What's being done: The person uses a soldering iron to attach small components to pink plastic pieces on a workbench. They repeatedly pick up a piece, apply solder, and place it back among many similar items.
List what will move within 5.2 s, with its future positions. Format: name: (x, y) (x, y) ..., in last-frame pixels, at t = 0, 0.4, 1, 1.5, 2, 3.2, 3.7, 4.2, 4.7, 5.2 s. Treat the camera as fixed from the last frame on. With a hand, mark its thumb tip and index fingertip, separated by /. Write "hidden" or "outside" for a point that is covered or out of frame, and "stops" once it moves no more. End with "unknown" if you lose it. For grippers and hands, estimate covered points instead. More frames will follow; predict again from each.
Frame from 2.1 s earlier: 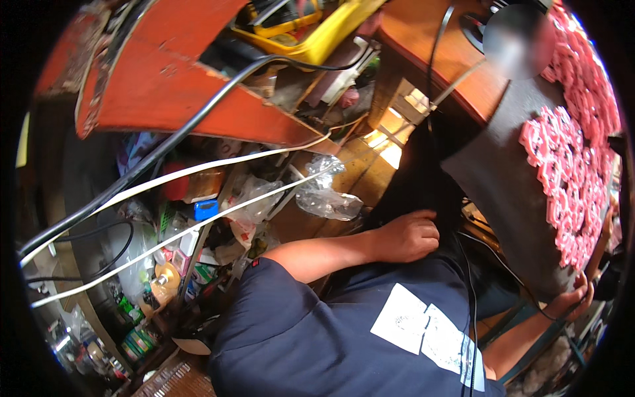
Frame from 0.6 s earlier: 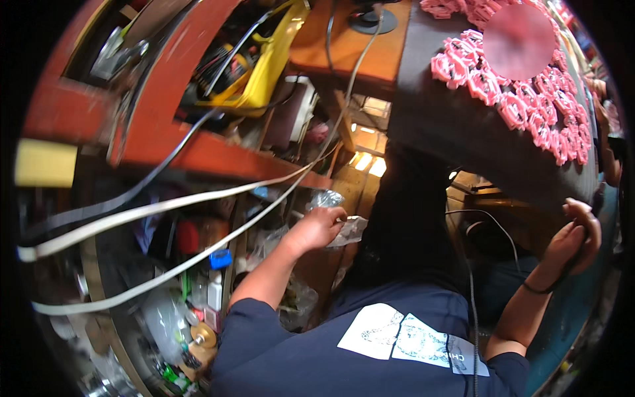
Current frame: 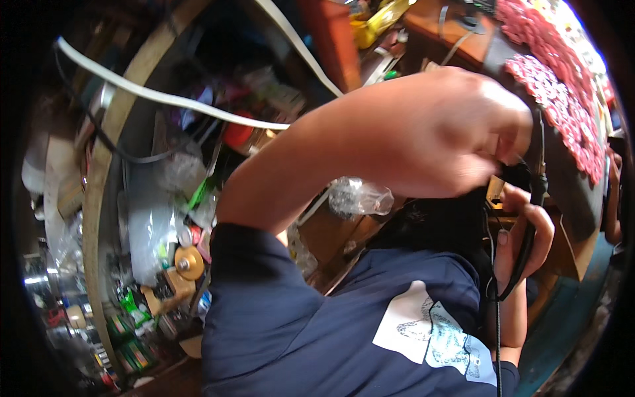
black soldering iron: (538, 191) (513, 163) (542, 178) (510, 180) (516, 152) (588, 167) (577, 143) (572, 154) (585, 256) (588, 207)
length of solder wire: (516, 164) (470, 173) (451, 164) (424, 185) (440, 170) (514, 150) (546, 130) (535, 119) (544, 272) (548, 207)
left hand: (482, 168)/(496, 161) (433, 184)/(456, 176) (394, 149)/(394, 139) (366, 136)/(377, 126) (408, 216)/(412, 216) (436, 74)/(411, 91) (543, 127)/(534, 124) (539, 134)/(545, 145) (519, 268)/(530, 265) (540, 204)/(539, 201)
right hand: (501, 236)/(529, 205) (501, 205)/(522, 175) (527, 215)/(544, 196) (491, 230)/(513, 204) (500, 198)/(519, 185) (577, 193)/(597, 188) (561, 158)/(584, 150) (546, 181)/(574, 164) (552, 274)/(579, 275) (571, 233)/(583, 225)

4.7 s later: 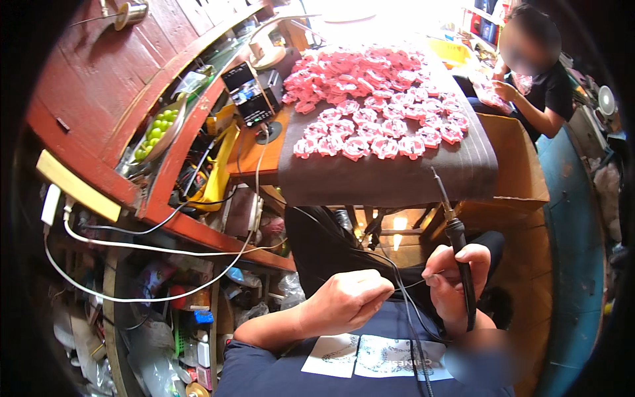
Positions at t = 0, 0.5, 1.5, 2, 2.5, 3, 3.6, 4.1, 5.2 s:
black soldering iron: (455, 232) (432, 187) (368, 108) (363, 115) (362, 116) (362, 117) (367, 111) (356, 117) (356, 117)
length of solder wire: (409, 286) (365, 240) (315, 127) stops
left hand: (382, 298)/(390, 290) (350, 246)/(345, 246) (307, 134)/(308, 126) stops
right hand: (424, 279)/(458, 255) (425, 228)/(437, 208) (382, 119)/(377, 101) (374, 128)/(370, 108) (374, 129)/(369, 109) (373, 128)/(372, 111) (378, 124)/(378, 107) (368, 130)/(363, 111) (369, 129)/(362, 110)

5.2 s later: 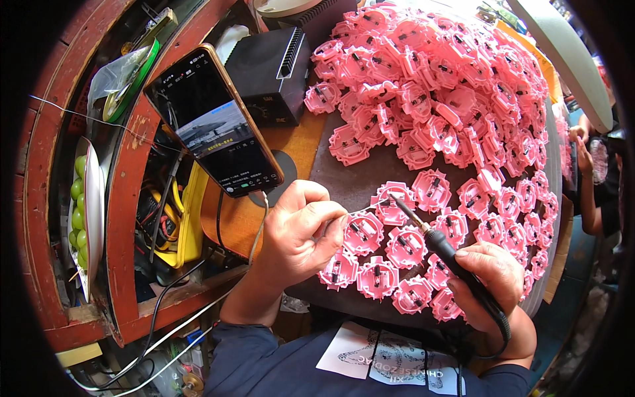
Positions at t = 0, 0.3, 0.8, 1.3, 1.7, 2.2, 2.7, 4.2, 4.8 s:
black soldering iron: (439, 243) (437, 244) (441, 240) (440, 241) (437, 243) (453, 249) (446, 254) (429, 265) (415, 267)
length of solder wire: (357, 210) (358, 209) (356, 209) (357, 209) (357, 209) (364, 218) (369, 221) (334, 242) (336, 241)
right hand: (446, 280)/(458, 257) (444, 281)/(457, 258) (448, 277)/(462, 253) (446, 278)/(459, 254) (445, 281)/(455, 257) (462, 282)/(473, 262) (456, 284)/(467, 267) (436, 302)/(451, 280) (424, 300)/(433, 281)

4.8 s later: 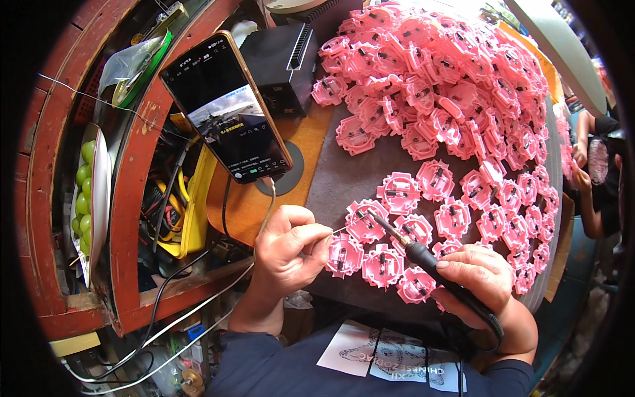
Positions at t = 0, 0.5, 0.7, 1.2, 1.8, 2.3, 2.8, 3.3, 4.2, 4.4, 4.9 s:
black soldering iron: (420, 255) (420, 254) (423, 253) (424, 254) (452, 242) (449, 241) (453, 240) (432, 265) stops
length of solder wire: (341, 229) (344, 227) (343, 227) (344, 226) (346, 232) (345, 233) (342, 240) (350, 244) (355, 237) stops
left hand: (327, 237)/(329, 231) (331, 234)/(332, 228) (330, 234)/(332, 228) (330, 234)/(332, 228) (333, 237)/(336, 231) (335, 240)/(334, 233) (331, 246)/(332, 240) (336, 252)/(340, 246) (340, 244)/(344, 239) stops
right hand: (429, 289)/(438, 268) (429, 289)/(440, 267) (430, 289)/(443, 267) (433, 289)/(446, 268) (462, 273)/(473, 256) (462, 270)/(472, 254) (465, 271)/(475, 254) (445, 293)/(454, 278) (441, 290)/(449, 276) stops

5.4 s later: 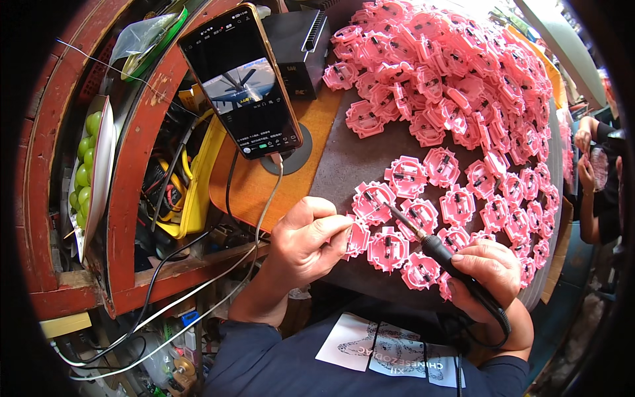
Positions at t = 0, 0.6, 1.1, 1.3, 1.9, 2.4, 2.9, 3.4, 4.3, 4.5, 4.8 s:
black soldering iron: (435, 247) (429, 250) (425, 248) (427, 250) (430, 250) (440, 247) (434, 250) (442, 252) (412, 273) stops
length of solder wire: (361, 217) (353, 223) (354, 221) (355, 220) (361, 216) (354, 219) (350, 223) (347, 225) (336, 244) stops
left hand: (345, 228)/(349, 218) (340, 231)/(342, 226) (342, 229)/(344, 224) (342, 229)/(344, 223) (344, 232)/(348, 221) (343, 231)/(342, 222) (341, 237)/(337, 229) (337, 237)/(335, 231) (321, 249)/(322, 248) stops
right hand: (446, 277)/(455, 260) (441, 283)/(449, 265) (437, 281)/(446, 263) (439, 281)/(447, 264) (440, 281)/(447, 265) (450, 283)/(457, 264) (448, 288)/(453, 263) (456, 292)/(463, 264) (430, 308)/(432, 286) stops

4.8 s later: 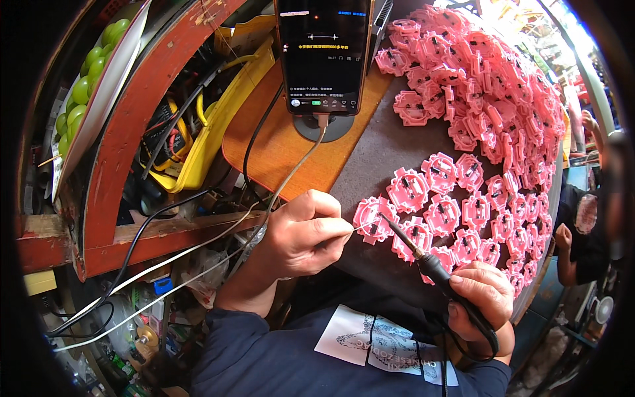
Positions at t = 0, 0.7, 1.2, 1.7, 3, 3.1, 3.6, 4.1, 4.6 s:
black soldering iron: (431, 266) (427, 262) (422, 262) (422, 269) (420, 269) (421, 270) (467, 281) (462, 285) (457, 282)
length of solder wire: (361, 226) (352, 220) (354, 220) (350, 231) (356, 226) (356, 226) (373, 242) (409, 246) (409, 243)
left hand: (343, 228)/(351, 227) (335, 225)/(340, 223) (338, 224)/(344, 221) (333, 231)/(339, 229) (339, 229)/(347, 227) (339, 228)/(346, 227) (359, 245)/(362, 244) (386, 259)/(402, 250) (387, 256)/(402, 250)
right hand: (444, 301)/(452, 279) (436, 302)/(446, 277) (431, 301)/(441, 277) (434, 304)/(441, 283) (432, 305)/(438, 284) (432, 305)/(439, 284) (472, 317)/(485, 297) (468, 314)/(477, 298) (465, 311)/(474, 295)

